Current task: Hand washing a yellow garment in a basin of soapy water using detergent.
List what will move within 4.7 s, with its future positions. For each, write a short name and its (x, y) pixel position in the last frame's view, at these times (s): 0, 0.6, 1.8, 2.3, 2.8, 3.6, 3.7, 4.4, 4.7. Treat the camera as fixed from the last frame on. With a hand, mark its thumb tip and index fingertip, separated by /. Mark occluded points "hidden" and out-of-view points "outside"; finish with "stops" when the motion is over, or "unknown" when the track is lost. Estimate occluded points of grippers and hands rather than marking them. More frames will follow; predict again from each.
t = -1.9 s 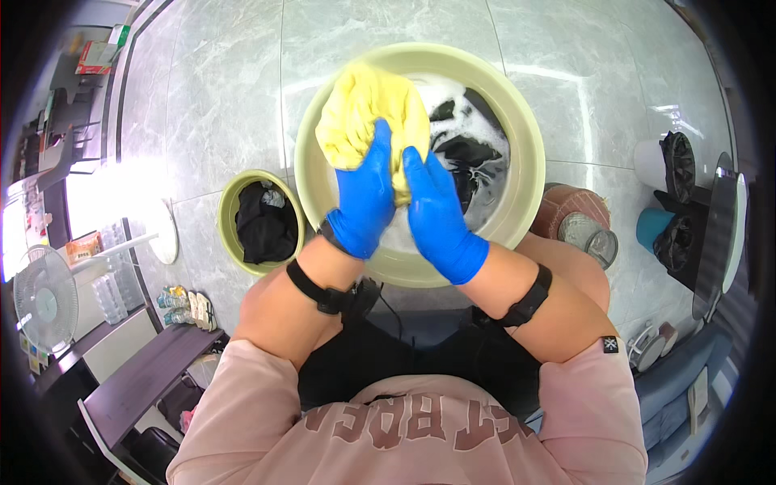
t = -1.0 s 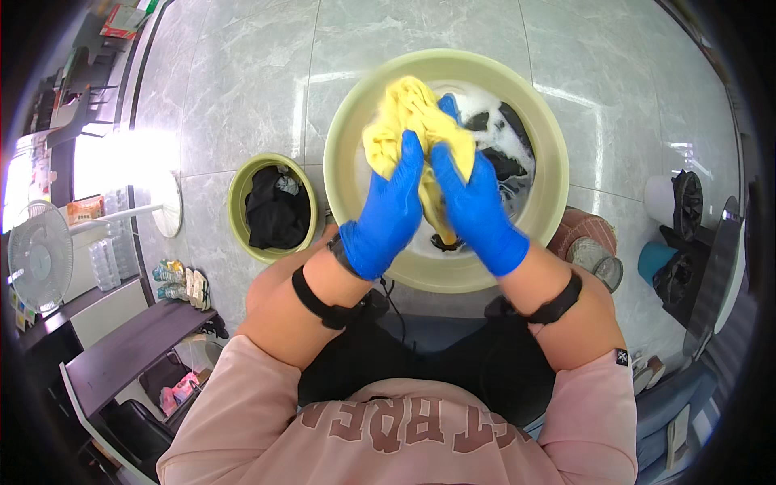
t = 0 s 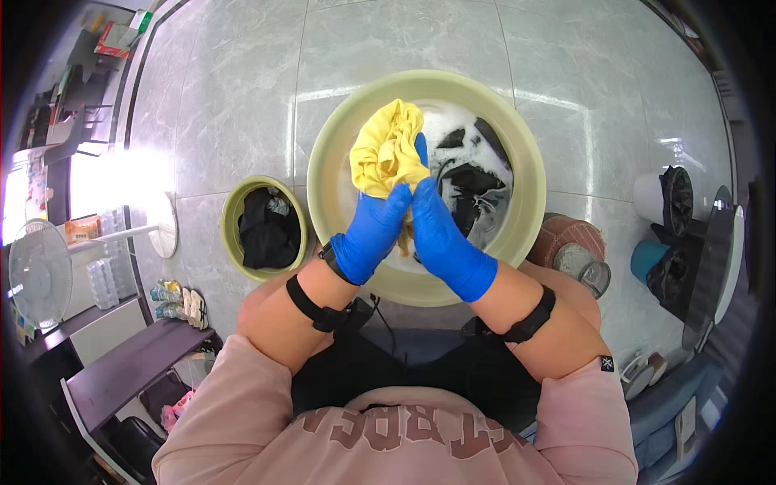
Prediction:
yellow garment: (389, 152) (389, 142) (417, 155) (416, 146) (371, 153) (395, 148) (396, 139) (399, 147) (387, 155)
left hand: (393, 182)/(397, 141) (361, 125)/(388, 104) (436, 183)/(417, 141) (438, 174)/(422, 134) (360, 155)/(351, 124) (323, 126)/(366, 114) (316, 122)/(359, 109) (381, 144)/(404, 135) (372, 155)/(396, 144)
right hand: (416, 176)/(403, 144) (442, 140)/(432, 119) (455, 133)/(430, 127) (450, 130)/(434, 107) (417, 141)/(413, 142) (459, 119)/(438, 113) (474, 117)/(448, 108) (388, 195)/(396, 155) (382, 206)/(387, 169)

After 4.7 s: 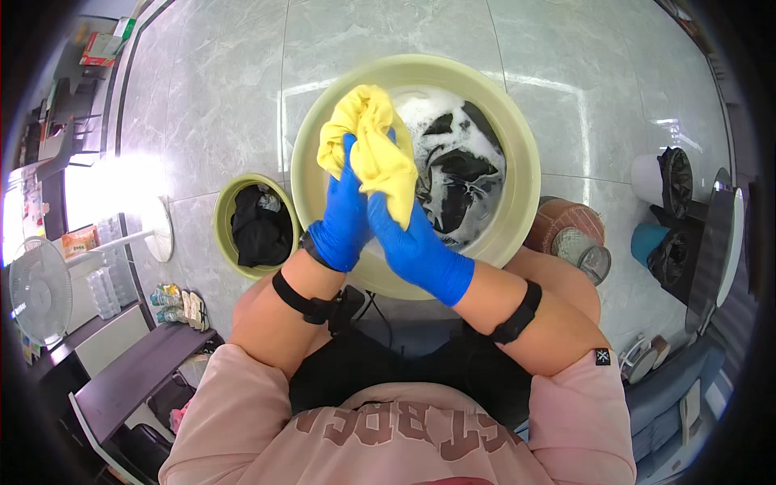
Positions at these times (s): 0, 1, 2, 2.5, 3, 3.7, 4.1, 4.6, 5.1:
yellow garment: (370, 145) (351, 153) (430, 153) (447, 157) (429, 150) (429, 154) (416, 152) (422, 153) (415, 155)
left hand: (354, 147)/(380, 133) (323, 146)/(357, 131) (362, 139)/(378, 129) (411, 184)/(391, 132) (309, 130)/(305, 109) (355, 149)/(336, 132) (299, 124)/(315, 112) (258, 140)/(291, 129) (257, 131)/(297, 124)
right hand: (366, 200)/(370, 160) (347, 202)/(363, 147) (477, 75)/(437, 90) (494, 82)/(448, 93) (514, 72)/(470, 88) (438, 177)/(418, 126) (403, 193)/(398, 150) (413, 148)/(422, 137) (419, 161)/(410, 136)

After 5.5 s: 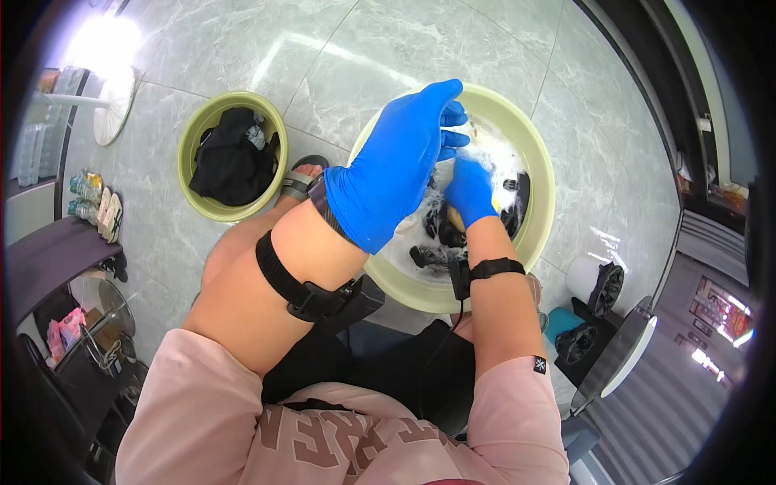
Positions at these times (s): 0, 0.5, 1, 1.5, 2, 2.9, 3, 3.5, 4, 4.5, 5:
yellow garment: (458, 211) (523, 197) (513, 198) (483, 178) (480, 192) (458, 177) (471, 176) (503, 196) (493, 179) (488, 189) (504, 177)
left hand: (448, 86)/(458, 102) (466, 117)/(469, 121) (473, 156)/(491, 169) (472, 145)/(496, 151) (463, 157)/(475, 169) (441, 120)/(443, 122) (439, 123)/(442, 124) (482, 133)/(495, 149) (493, 116)/(512, 135) (497, 161)/(502, 149) (487, 162)/(498, 154)
right hand: (450, 183)/(454, 156) (542, 203)/(554, 166) (539, 206)/(556, 166) (456, 193)/(498, 158) (494, 161)/(488, 155) (459, 171)/(474, 144) (473, 167)/(489, 140) (511, 218)/(530, 165) (482, 206)/(515, 158) (472, 203)/(512, 156) (480, 189)/(528, 156)

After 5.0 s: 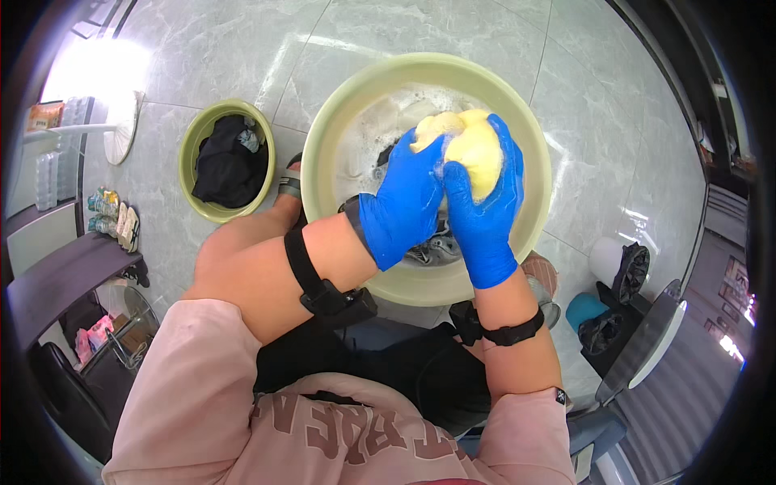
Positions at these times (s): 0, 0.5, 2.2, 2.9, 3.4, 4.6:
yellow garment: (467, 152) (446, 183) (470, 190) (459, 180) (449, 178) (460, 161)
left hand: (444, 137)/(463, 128) (442, 160)/(445, 144) (378, 105)/(396, 104) (429, 121)/(445, 134) (439, 132)/(467, 135) (390, 102)/(400, 107)
right hand: (434, 169)/(492, 124) (463, 150)/(457, 139) (423, 171)/(433, 139) (467, 185)/(495, 149) (461, 179)/(471, 141) (452, 178)/(487, 153)

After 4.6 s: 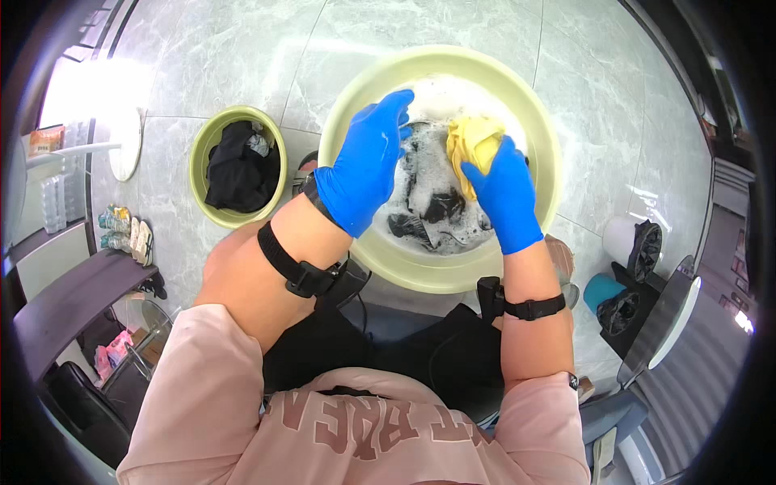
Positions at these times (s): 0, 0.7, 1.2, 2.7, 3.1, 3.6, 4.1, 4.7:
yellow garment: (473, 148) (458, 162) hidden (457, 149) (450, 166) (446, 168) (456, 154) (436, 158)
left hand: (403, 95)/(411, 100) (390, 93)/(409, 89) (404, 99)/(429, 91) (440, 132)/(462, 130) (437, 126)/(451, 133) (415, 99)/(423, 101) stops
right hand: (466, 165)/(498, 139) (469, 166)/(477, 142) (438, 168)/(441, 144) (435, 153)/(475, 130) (466, 135)/(467, 135) (451, 188)/(457, 163) (457, 154)/(484, 148) (439, 171)/(448, 154)

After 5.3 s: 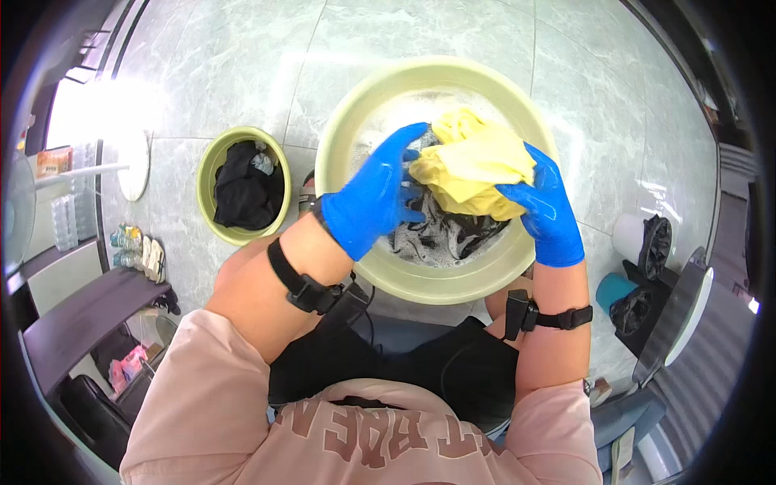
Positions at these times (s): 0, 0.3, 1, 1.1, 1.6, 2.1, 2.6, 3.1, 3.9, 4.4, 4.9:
yellow garment: (475, 166) (483, 170) (466, 164) (464, 171) (460, 151) (453, 161) (451, 163) (463, 174) (468, 152) (464, 169) (438, 170)
left hand: (419, 126)/(429, 150) (430, 113)/(470, 129) (451, 136)/(469, 137) (450, 137)/(470, 141) (393, 101)/(407, 99) (340, 110)/(370, 87) (366, 115)/(401, 87) (397, 104)/(419, 98) (454, 115)/(479, 122) (438, 129)/(458, 132) (420, 135)/(424, 132)
right hand: (496, 187)/(497, 142) (518, 200)/(512, 142) (438, 164)/(478, 141) (442, 159)/(473, 142) (456, 177)/(469, 146) (446, 166)/(462, 138) (456, 185)/(451, 153) (464, 174)/(475, 147) (472, 158)/(489, 126) (471, 137)/(469, 131) (447, 194)/(445, 167)

